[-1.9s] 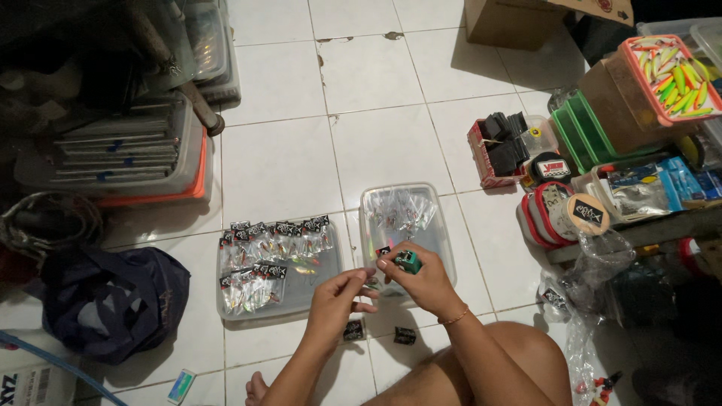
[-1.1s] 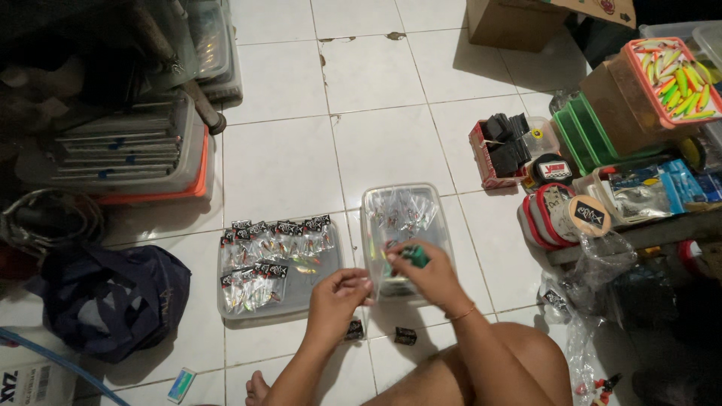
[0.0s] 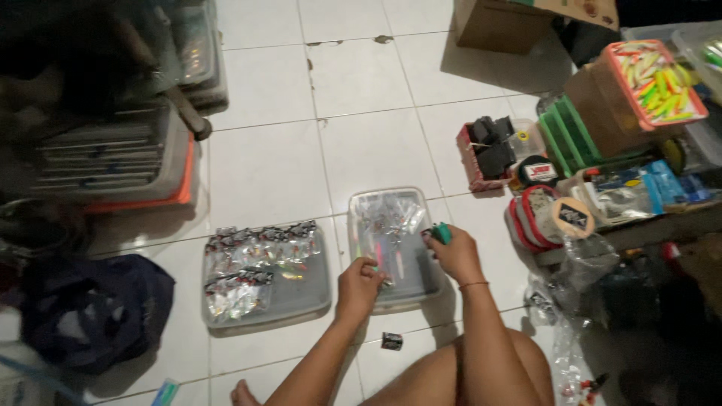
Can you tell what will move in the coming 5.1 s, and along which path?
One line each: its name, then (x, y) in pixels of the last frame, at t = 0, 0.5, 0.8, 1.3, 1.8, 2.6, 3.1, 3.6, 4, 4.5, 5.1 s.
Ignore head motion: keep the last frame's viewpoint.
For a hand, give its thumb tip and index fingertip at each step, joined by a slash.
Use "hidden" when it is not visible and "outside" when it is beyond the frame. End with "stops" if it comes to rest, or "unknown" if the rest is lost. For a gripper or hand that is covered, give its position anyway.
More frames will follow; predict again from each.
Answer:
green stapler: (442, 233) (441, 232) (436, 232) (435, 232) (374, 266) (374, 275) (367, 278) (373, 273) (374, 271) (384, 259) (365, 255)
black header card: (428, 233) (427, 231) (421, 231) (413, 231) (342, 267) (342, 282) (339, 284) (335, 281) (337, 280) stops
clear bag with fishing lure: (381, 277) (391, 279) (398, 281) hidden hidden hidden hidden hidden hidden hidden hidden
clear bag with fishing lure: hidden (394, 230) (390, 238) (375, 251) (300, 317) (333, 308) (333, 310) (332, 305) (333, 304) stops
left hand: (382, 275)/(376, 266) (407, 243)/(385, 236) (401, 247)/(383, 237) (363, 235)/(372, 226) (296, 291)/(317, 289) (334, 294)/(349, 293) (337, 296)/(348, 294) (328, 289)/(331, 286) stops
right hand: (424, 242)/(431, 238) (425, 237)/(432, 242) (421, 236)/(430, 240) (414, 233)/(418, 231) (346, 269)/(348, 264) (346, 281)/(351, 280) (340, 284)/(345, 284) (344, 277)/(349, 280) (346, 275)/(350, 278) (395, 238)/(374, 237) (357, 267)/(351, 255)

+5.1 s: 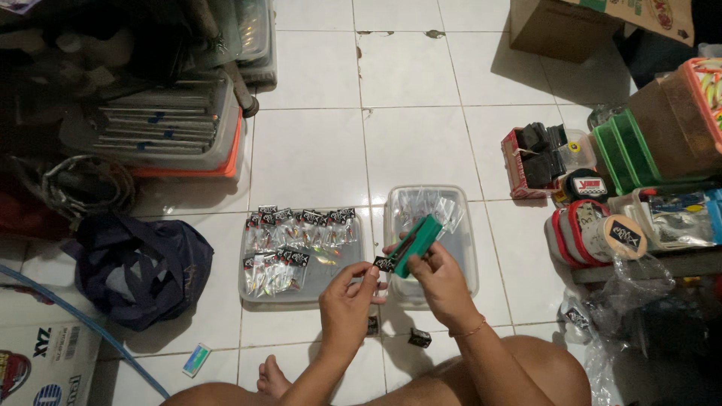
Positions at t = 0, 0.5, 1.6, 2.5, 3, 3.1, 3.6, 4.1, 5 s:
green stapler: (416, 245) (410, 250) (437, 242) (446, 255) (452, 225) (455, 223) (479, 220) (483, 241) hidden
black header card: (385, 263) (384, 262) (324, 252) (298, 259) hidden hidden hidden hidden hidden
clear bag with fishing lure: (380, 284) (380, 284) (318, 270) (291, 277) (299, 276) (301, 276) (310, 276) stops
clear bag with fishing lure: hidden hidden hidden hidden hidden hidden (456, 228) (448, 256) (428, 261)
left hand: (374, 271)/(376, 269) (376, 272)/(378, 269) (315, 261)/(316, 258) (313, 269)/(301, 262) (325, 263)/(319, 258) (329, 261)/(323, 256) (373, 263)/(369, 255) (433, 250)/(437, 246) (394, 224)/(450, 244)
right hand: (409, 255)/(400, 244) (401, 263)/(397, 248) (426, 244)/(425, 237) (430, 271)/(448, 259) (434, 223)/(452, 215) (440, 222)/(453, 218) (453, 217)/(458, 218) (459, 237)/(461, 252) (392, 310)/(388, 299)

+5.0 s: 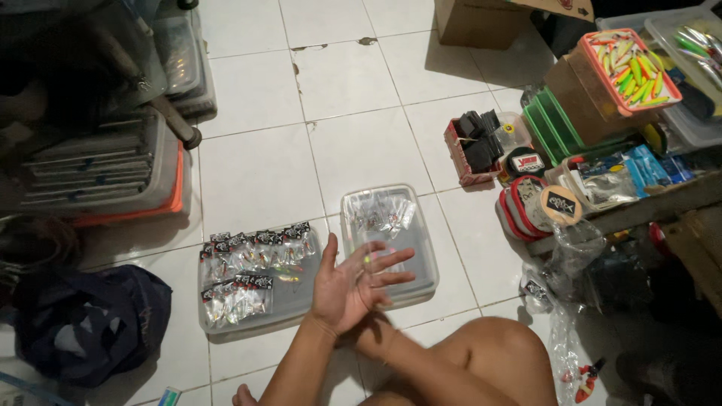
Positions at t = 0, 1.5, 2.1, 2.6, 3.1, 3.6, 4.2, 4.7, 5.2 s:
green stapler: hidden (426, 247) (412, 258) (429, 245) (428, 244) (422, 249) (425, 246) (424, 242) (431, 240)
black header card: hidden (403, 252) (387, 267) (397, 254) (399, 251) (395, 259) (388, 250) (386, 250) (380, 246)
clear bag with fishing lure: (368, 266) (373, 270) (373, 276) (376, 272) (379, 274) (383, 279) (382, 272) (382, 272) (377, 268)
left hand: (331, 236)/(386, 246) (371, 260)/(374, 261) (378, 254)/(376, 251) (375, 255)/(375, 256) (379, 259)/(382, 259) (389, 267)/(391, 267) (381, 257)/(386, 257) (377, 254)/(378, 253) (370, 251)/(373, 251)
right hand: (358, 318)/(352, 307) (393, 250)/(394, 245) (384, 262)/(387, 257) (397, 247)/(398, 236) (394, 249)/(397, 235) (389, 255)/(389, 245) (395, 248)/(395, 240) (397, 249)/(399, 237) (444, 222)/(415, 229)

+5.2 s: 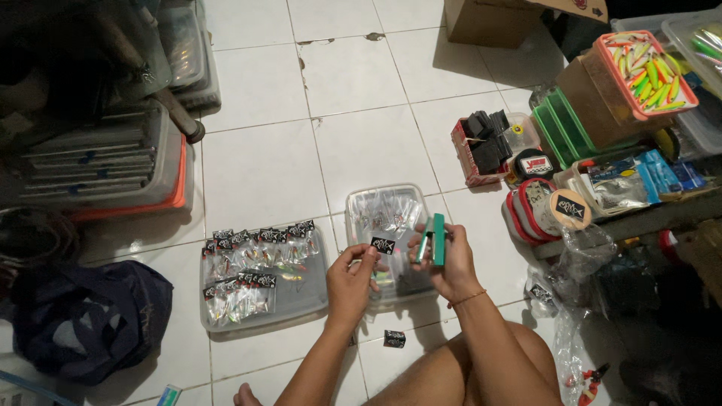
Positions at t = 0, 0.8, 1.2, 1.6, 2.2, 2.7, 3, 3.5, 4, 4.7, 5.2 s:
green stapler: (434, 240) (404, 232) (401, 236) (397, 239) (415, 242) (337, 339) (340, 336) (350, 305) (417, 231) (423, 221) (413, 237)
black header card: (382, 245) (382, 245) (380, 248) (373, 256) (320, 253) (273, 282) (270, 276) (265, 282) (272, 280) (283, 278) (283, 278)
clear bag with fishing lure: (379, 267) (379, 268) (378, 271) (371, 276) (317, 274) (276, 299) (278, 296) (271, 300) (276, 298) (284, 295) (284, 295)
black header card: hidden hidden hidden hidden hidden hidden hidden (340, 311) (404, 239) (409, 226) (397, 248)
clear bag with fishing lure: hidden hidden hidden hidden hidden hidden hidden hidden hidden (400, 230) (379, 268)
left hand: (372, 250)/(375, 250) (376, 252)/(378, 252) (375, 253)/(377, 252) (387, 266)/(376, 254) (322, 261)/(323, 249) (276, 290)/(276, 275) (288, 288)/(271, 268) (286, 303)/(281, 275) (292, 281)/(284, 276) (354, 271)/(349, 267) (364, 254)/(366, 255)
right hand: (448, 222)/(419, 228) (396, 244)/(394, 223) (392, 247)/(397, 232) (389, 251)/(388, 243) (395, 251)/(395, 239) (354, 330)/(349, 332) (341, 343)/(352, 333) (354, 318)/(346, 308) (392, 222)/(399, 228) (400, 226)/(410, 233) (390, 241)/(397, 243)

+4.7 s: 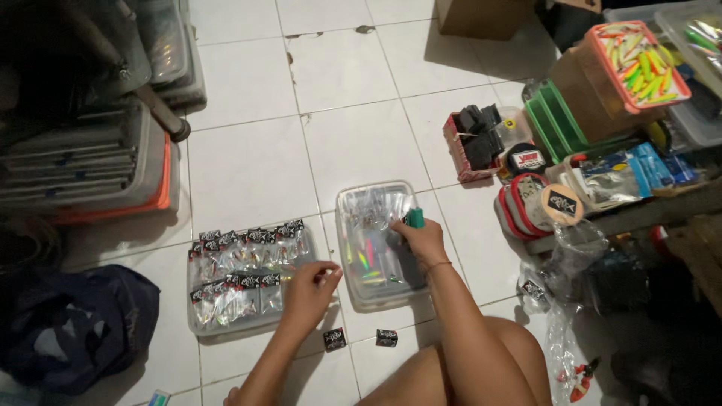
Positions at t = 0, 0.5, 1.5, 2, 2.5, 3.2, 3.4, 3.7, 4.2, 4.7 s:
green stapler: (414, 219) (402, 238) (407, 248) stops
black header card: (399, 224) (385, 249) (383, 255) (378, 249) stops
clear bag with fishing lure: (390, 229) (368, 270) (377, 277) stops
left hand: (343, 272)/(339, 268) (352, 256)/(355, 256) (380, 266)/(387, 265) (370, 260)/(379, 255) stops
right hand: (391, 225)/(401, 232) (378, 242)/(385, 244) (385, 259)/(383, 252) (384, 248)/(387, 247) stops

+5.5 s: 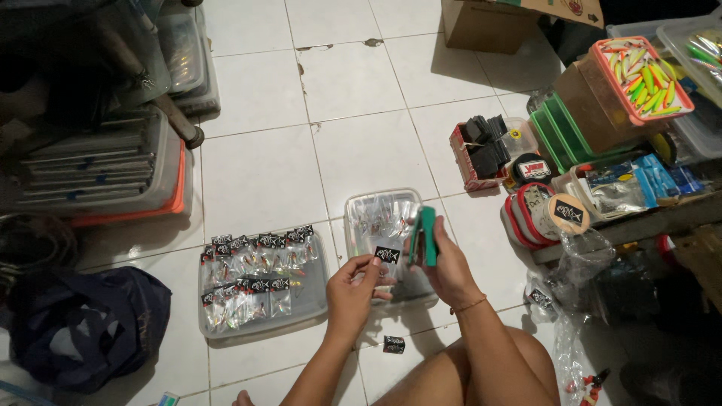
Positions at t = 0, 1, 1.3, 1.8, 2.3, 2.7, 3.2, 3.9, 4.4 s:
green stapler: (424, 236) (419, 233) (409, 232) (399, 239) (392, 244) (400, 234) (366, 285) (345, 351) (400, 256)
black header card: (387, 255) (382, 253) (381, 251) (379, 252) (370, 259) (357, 254) (267, 287) (280, 280) hidden
clear bag with fishing lure: (384, 276) (381, 275) (380, 275) (378, 277) (373, 283) (355, 278) (271, 306) (289, 294) hidden
black header card: hidden hidden hidden hidden hidden hidden (338, 347) (363, 298) (383, 260)
left hand: (378, 263)/(380, 259) (373, 260)/(375, 255) (371, 260)/(374, 254) (373, 262)/(377, 260) (381, 271)/(372, 252) (358, 261)/(350, 252) (268, 298)/(266, 285) (297, 297)/(276, 282) (309, 280)/(295, 277)
right hand: (436, 218)/(406, 227) (430, 225)/(403, 221) (406, 242)/(395, 231) (392, 250)/(387, 236) (383, 255)/(383, 242) (397, 238)/(399, 229) (358, 305)/(359, 283) (360, 342)/(357, 346) (388, 267)/(390, 254)

